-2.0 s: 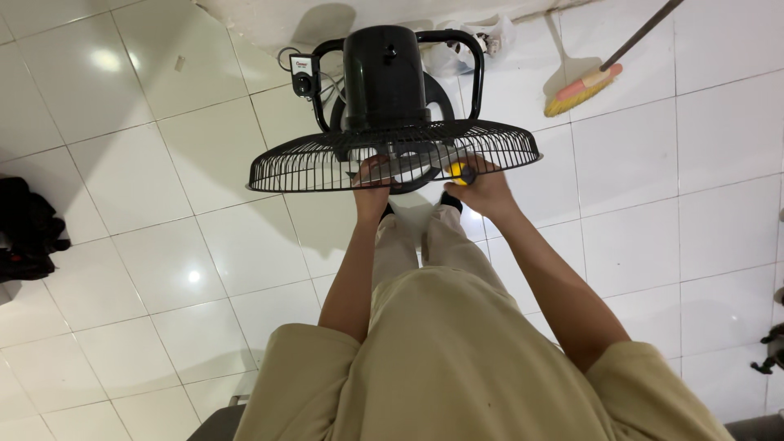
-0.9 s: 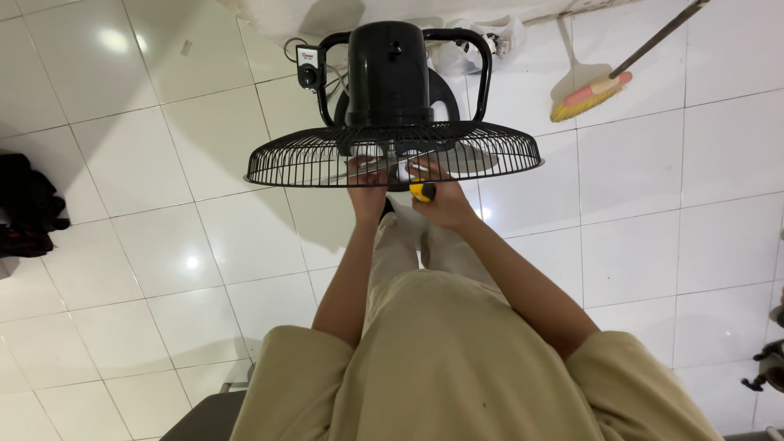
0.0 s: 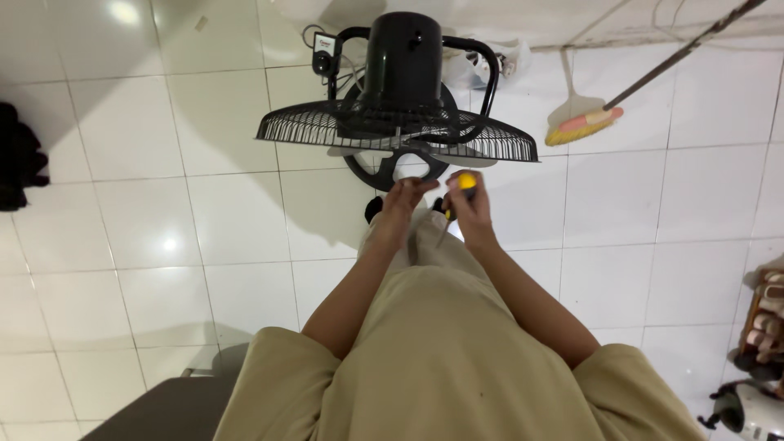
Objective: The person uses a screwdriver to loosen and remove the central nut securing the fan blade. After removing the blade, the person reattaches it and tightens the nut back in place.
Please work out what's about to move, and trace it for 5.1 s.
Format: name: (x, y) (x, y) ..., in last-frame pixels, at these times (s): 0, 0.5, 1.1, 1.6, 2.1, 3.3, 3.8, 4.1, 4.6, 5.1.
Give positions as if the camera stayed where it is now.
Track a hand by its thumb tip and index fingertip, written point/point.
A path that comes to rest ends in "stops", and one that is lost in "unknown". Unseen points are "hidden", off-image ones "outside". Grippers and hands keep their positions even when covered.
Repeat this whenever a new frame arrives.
yellow and black screwdriver: (457, 201) (446, 208) (454, 214) (405, 201) (407, 181) (406, 167) stops
silver three-wing fan blade: (399, 146) (399, 146) (399, 146) (399, 146) (399, 146) (412, 136) stops
left hand: (407, 182)/(420, 182) (435, 195)/(440, 191) (446, 204)/(443, 170) (403, 197)/(413, 181) (401, 170)/(381, 150) (408, 147)/(403, 129) (406, 146)/(400, 136) stops
right hand: (453, 181)/(452, 180) (495, 188)/(455, 193) (454, 217)/(448, 203) (456, 171)/(453, 161) (438, 146)/(434, 139) (420, 140)/(419, 132) (417, 140)/(418, 133) (419, 139)/(419, 132) (420, 138)/(419, 133) (417, 141)/(423, 139)

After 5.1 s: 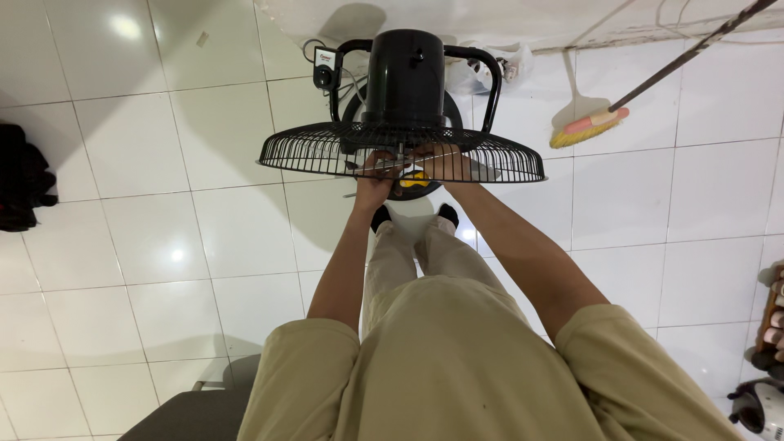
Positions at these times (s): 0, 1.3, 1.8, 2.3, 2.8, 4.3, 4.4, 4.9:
right hand: (411, 159)/(417, 156) (415, 155)/(420, 152) (411, 151)/(422, 149) (415, 151)/(426, 146) (413, 149)/(427, 143) (416, 156)/(415, 151) stops

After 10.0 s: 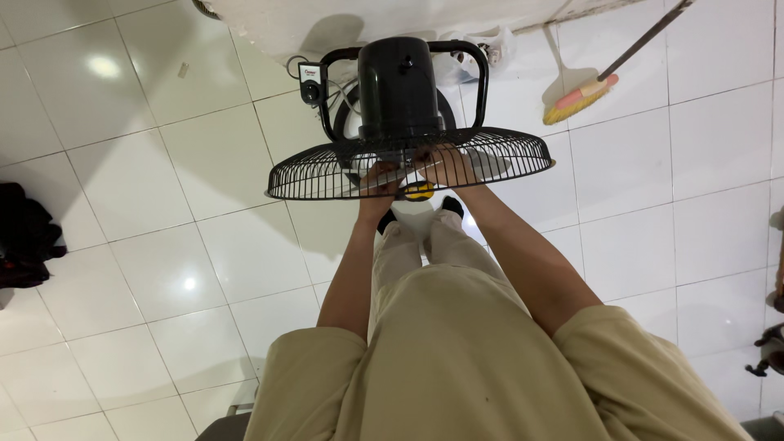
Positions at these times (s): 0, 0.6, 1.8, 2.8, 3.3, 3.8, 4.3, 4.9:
yellow and black screwdriver: (403, 192) (401, 192) (401, 193) (399, 189) (398, 191) (401, 199) (411, 220) (406, 230)
silver three-wing fan blade: (404, 170) (402, 170) (401, 170) (402, 165) (402, 167) (405, 179) (405, 200) (423, 214)
left hand: (398, 174)/(394, 168) (394, 173)/(395, 169) (398, 175)/(393, 169) (393, 173)/(392, 167) (392, 174)/(392, 167) (389, 186)/(393, 176) (398, 202)/(397, 192) (407, 216)/(408, 207)
right hand: (416, 159)/(418, 147) (413, 162)/(419, 153) (419, 161)/(427, 160) (409, 160)/(423, 153) (412, 156)/(425, 154) (413, 177)/(416, 169) (409, 190)/(417, 185) (441, 208)/(441, 202)

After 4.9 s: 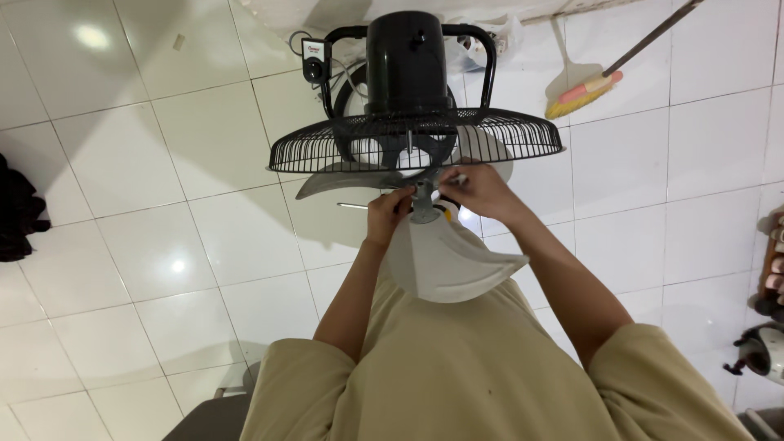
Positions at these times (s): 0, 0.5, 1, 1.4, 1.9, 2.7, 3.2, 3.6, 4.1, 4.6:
yellow and black screwdriver: (407, 211) (399, 218) (399, 227) (405, 226) (408, 234) (405, 227) (397, 217) (389, 203) (401, 184) (399, 178)
silver three-wing fan blade: (424, 195) (432, 198) (428, 209) (436, 208) (443, 218) (442, 213) (431, 200) (417, 182) (410, 167) (405, 161)
left hand: (408, 197)/(410, 187) (416, 205)/(421, 199) (414, 219)/(418, 212) (423, 218)/(427, 210) (430, 228)/(432, 221) (427, 224)/(431, 213) (417, 206)/(419, 198) (407, 187)/(407, 178) (392, 173)/(394, 165) (390, 169)/(397, 160)
right hand: (444, 188)/(444, 182) (472, 191)/(465, 186) (421, 159)/(414, 154) (420, 150)/(422, 148) (424, 146)/(425, 148) (438, 142)/(438, 142) (431, 143)/(433, 145) (451, 156)/(452, 148) (452, 178)/(448, 159) (448, 174)/(448, 159)

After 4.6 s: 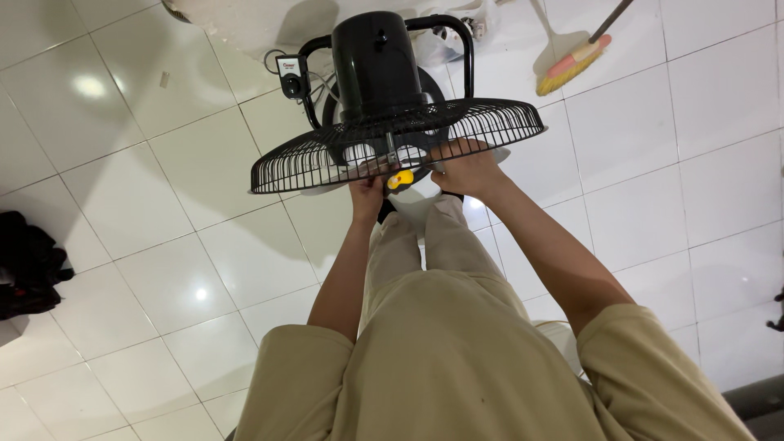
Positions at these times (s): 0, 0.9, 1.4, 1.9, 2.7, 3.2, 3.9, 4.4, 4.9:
left hand: (382, 174)/(388, 165) (382, 166)/(385, 166) (386, 166)/(388, 163) (388, 168)/(387, 152) (394, 171)/(387, 150) (392, 171)/(388, 152) (387, 169)/(386, 154) (389, 166)/(386, 150) (396, 162)/(400, 159)
right hand: (436, 173)/(434, 159) (434, 172)/(433, 156) (431, 172)/(431, 163) (434, 172)/(431, 167) (427, 180)/(427, 179) (424, 169)/(425, 165) (428, 160)/(427, 154) (425, 179)/(423, 156) (414, 142)/(414, 130)

